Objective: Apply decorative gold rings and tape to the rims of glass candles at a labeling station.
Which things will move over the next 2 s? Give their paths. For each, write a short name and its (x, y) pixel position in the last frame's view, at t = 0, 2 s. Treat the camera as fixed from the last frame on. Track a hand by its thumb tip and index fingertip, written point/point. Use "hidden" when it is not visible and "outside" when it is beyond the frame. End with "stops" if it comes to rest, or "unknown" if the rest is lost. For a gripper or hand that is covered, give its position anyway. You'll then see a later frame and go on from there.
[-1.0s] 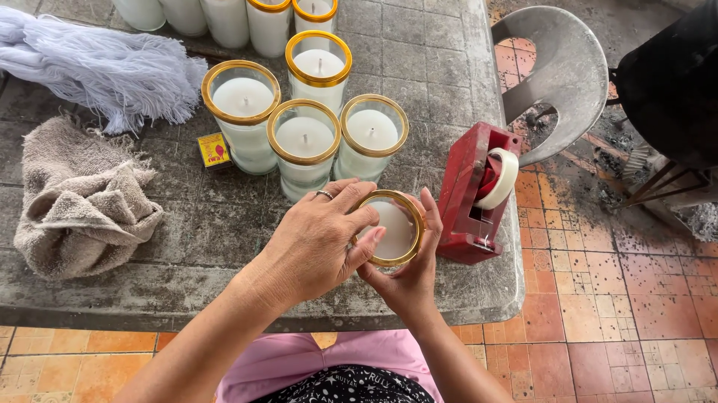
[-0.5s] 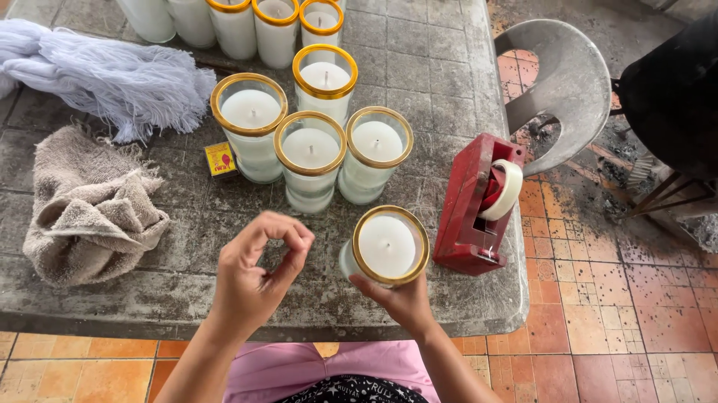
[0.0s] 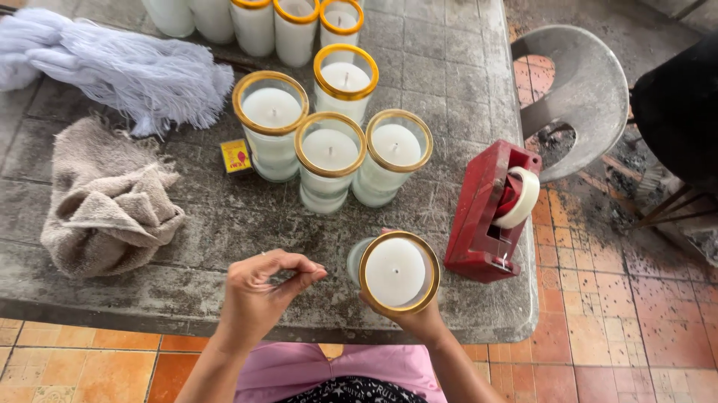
white glass candle with gold rim: (396, 271) (399, 230)
left hand: (323, 271)/(315, 273) (344, 59)/outside
right hand: (364, 295)/(389, 244) (344, 277)/(360, 247)

